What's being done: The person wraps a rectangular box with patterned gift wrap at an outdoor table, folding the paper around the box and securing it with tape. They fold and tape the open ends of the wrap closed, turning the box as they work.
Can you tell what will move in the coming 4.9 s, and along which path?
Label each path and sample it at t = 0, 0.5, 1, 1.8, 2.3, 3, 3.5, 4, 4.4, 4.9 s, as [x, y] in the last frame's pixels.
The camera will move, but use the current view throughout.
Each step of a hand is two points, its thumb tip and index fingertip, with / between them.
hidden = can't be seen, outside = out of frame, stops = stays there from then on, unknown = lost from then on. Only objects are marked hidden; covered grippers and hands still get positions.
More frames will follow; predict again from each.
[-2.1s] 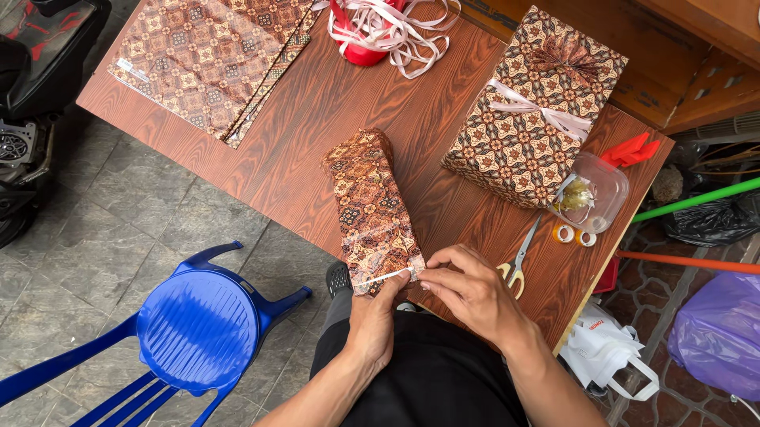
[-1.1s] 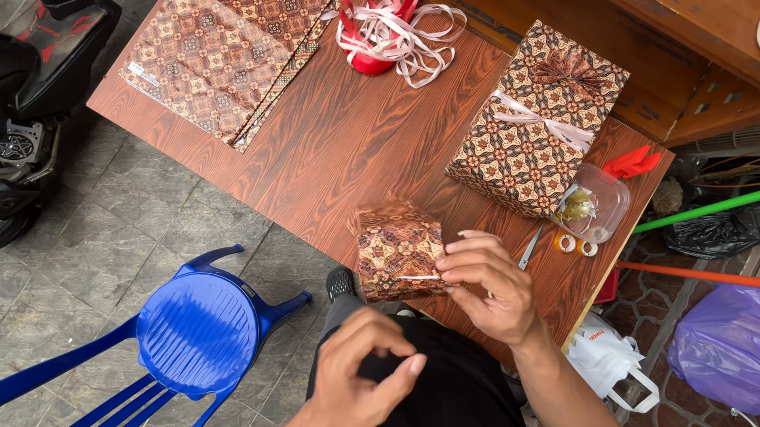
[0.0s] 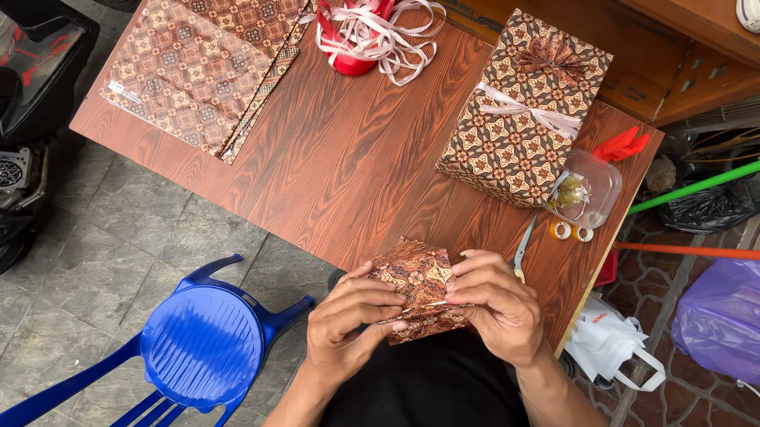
left hand: [405, 324]/[397, 314] [399, 314]/[394, 301] [389, 294]/[389, 284] [370, 271]/[382, 267] [375, 283]/[388, 267] [407, 316]/[402, 294] [389, 330]/[401, 311] [382, 323]/[377, 321] [379, 332]/[375, 327] [392, 329]/[383, 291]
right hand: [446, 311]/[447, 296] [449, 297]/[449, 290] [447, 293]/[446, 269] [471, 267]/[451, 251] [455, 266]/[456, 264] [430, 303]/[435, 294] [440, 317]/[437, 305] [442, 327]/[449, 310] [443, 316]/[450, 311] [441, 313]/[446, 299]

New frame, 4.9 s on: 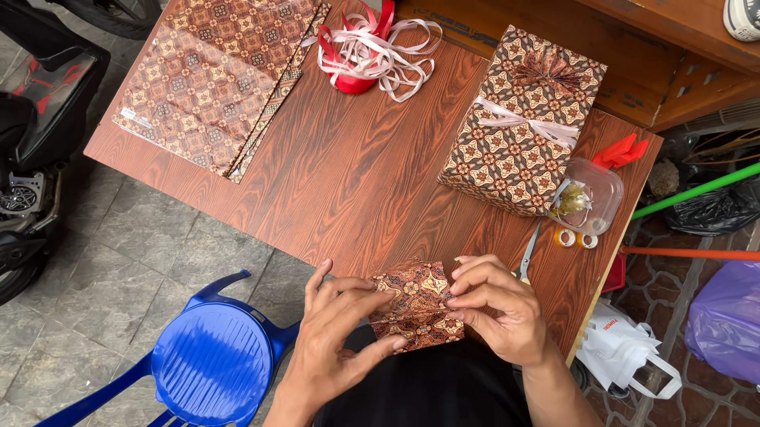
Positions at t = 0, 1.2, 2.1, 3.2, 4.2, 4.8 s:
small long box in brown patterned wrapping paper: [416, 306] [379, 242] [472, 231] [417, 308] [415, 292] [412, 283]
left hand: [399, 334]/[389, 296] [225, 269]/[234, 255] [291, 277]/[277, 265] [403, 345]/[388, 323] [392, 301]/[367, 269] [393, 287]/[383, 254]
right hand: [446, 318]/[451, 303] [443, 310]/[441, 299] [532, 268]/[512, 222] [427, 341]/[435, 275] [428, 296]/[437, 260] [474, 279]/[461, 253]

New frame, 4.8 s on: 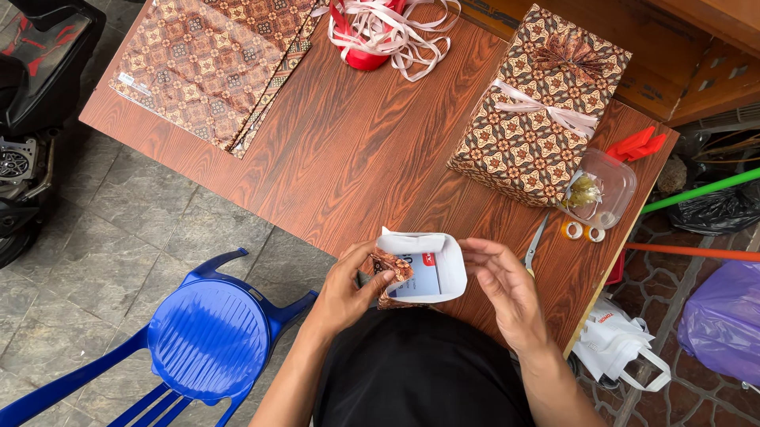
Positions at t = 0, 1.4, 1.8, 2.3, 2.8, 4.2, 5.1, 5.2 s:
small long box in brown patterned wrapping paper: [413, 270] [440, 308] [432, 302] [433, 307] [430, 308] [418, 283] [393, 285] [394, 286]
left hand: [394, 274]/[385, 241] [432, 294]/[445, 261] [432, 294]/[443, 262] [428, 290]/[437, 261] [427, 282]/[430, 268] [412, 309]/[392, 288] [372, 296]/[379, 284] [374, 293]/[375, 281]
right hand: [479, 269]/[466, 242] [479, 278]/[469, 245] [442, 289]/[455, 282] [449, 288]/[456, 279] [451, 280]/[455, 275] [431, 298]/[437, 283] [416, 305]/[424, 286] [414, 300]/[426, 290]

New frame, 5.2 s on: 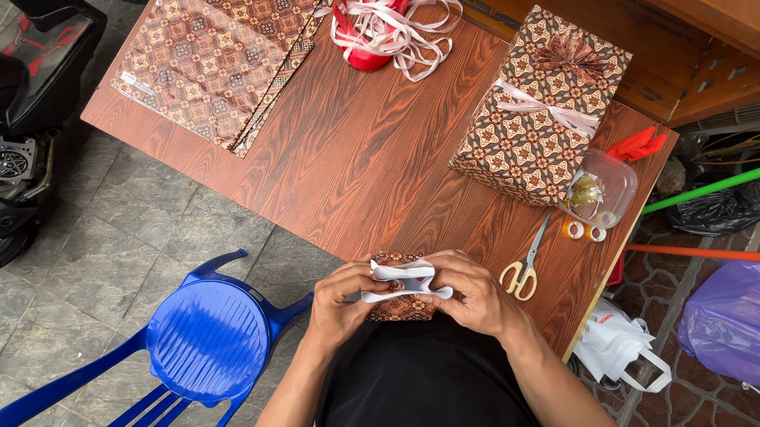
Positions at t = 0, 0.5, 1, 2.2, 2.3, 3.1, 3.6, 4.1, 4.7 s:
small long box in brown patterned wrapping paper: [403, 287] [397, 288] [393, 276] [392, 285] [392, 288] [387, 299] [382, 301] [385, 313] [384, 297]
left hand: [383, 294]/[384, 282] [392, 287]/[362, 258] [404, 309]/[378, 265] [412, 325]/[393, 310] [412, 325]/[386, 300] [385, 299]/[384, 285] [385, 300]/[388, 279] [405, 372]/[387, 327] [388, 317]/[382, 306]
right hand: [423, 301]/[435, 292] [419, 292]/[422, 283] [413, 296]/[422, 261] [400, 318]/[397, 297] [398, 320]/[394, 306] [404, 287]/[399, 266] [397, 296]/[390, 276] [404, 288]/[401, 276] [414, 307]/[400, 292]

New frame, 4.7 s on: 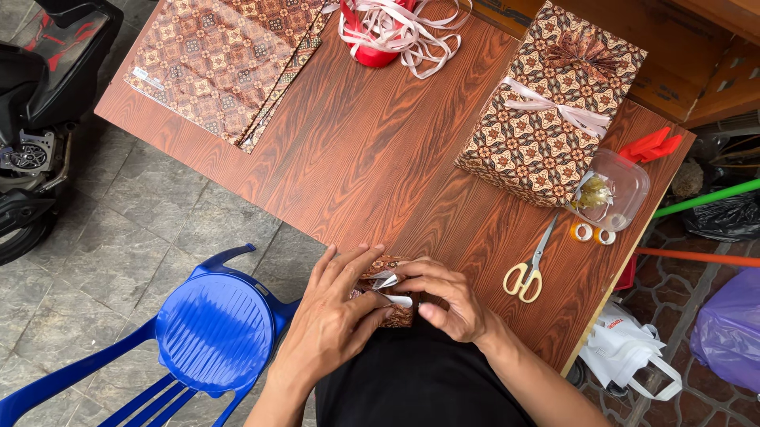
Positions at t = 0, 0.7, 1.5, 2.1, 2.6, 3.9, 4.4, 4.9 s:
small long box in brown patterned wrapping paper: [385, 295] [397, 286] [406, 293] [402, 296] [397, 296] [390, 294] [361, 238] [372, 230]
left hand: [388, 315]/[382, 304] [376, 299]/[375, 284] [396, 320]/[387, 292] [399, 317]/[388, 314] [393, 323]/[379, 343] [354, 272]/[359, 275] [330, 252]/[309, 246] [366, 257]/[351, 240]
right hand: [415, 306]/[401, 291] [420, 292]/[414, 280] [423, 291]/[426, 285] [430, 314]/[438, 312] [429, 320]/[435, 323] [432, 345]/[424, 339] [458, 261]/[482, 226] [398, 256]/[387, 244]

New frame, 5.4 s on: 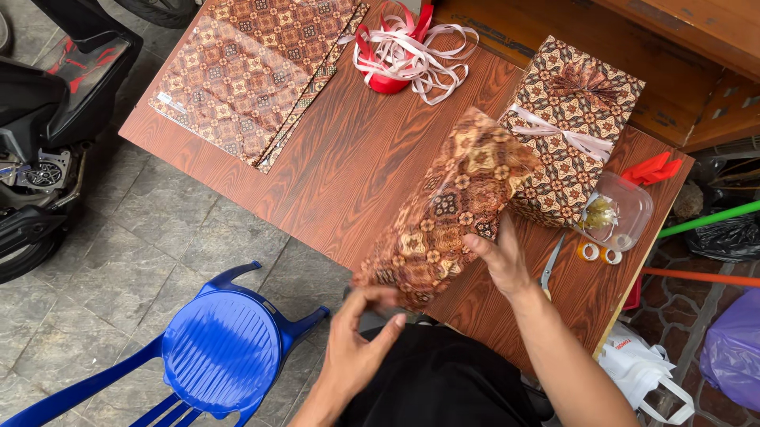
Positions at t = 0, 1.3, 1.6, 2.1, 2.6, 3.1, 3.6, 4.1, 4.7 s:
small long box in brown patterned wrapping paper: [446, 211] [426, 299] [427, 297] [422, 286] [411, 297] [419, 314] [423, 321] [421, 316] [423, 299]
left hand: [407, 326]/[392, 292] [414, 290]/[408, 255] [416, 265]/[417, 247] [394, 253]/[400, 249] [398, 279]/[398, 269] [434, 301]/[430, 283] [448, 307]/[437, 291] [454, 298]/[446, 284] [411, 275]/[411, 272]
right hand: [468, 242]/[488, 191] [447, 298]/[454, 243] [443, 255]/[442, 240] [437, 236]/[441, 216] [447, 302]/[464, 248] [472, 291]/[479, 291] [485, 291]/[486, 295] [481, 294]/[484, 284] [476, 340]/[485, 283]

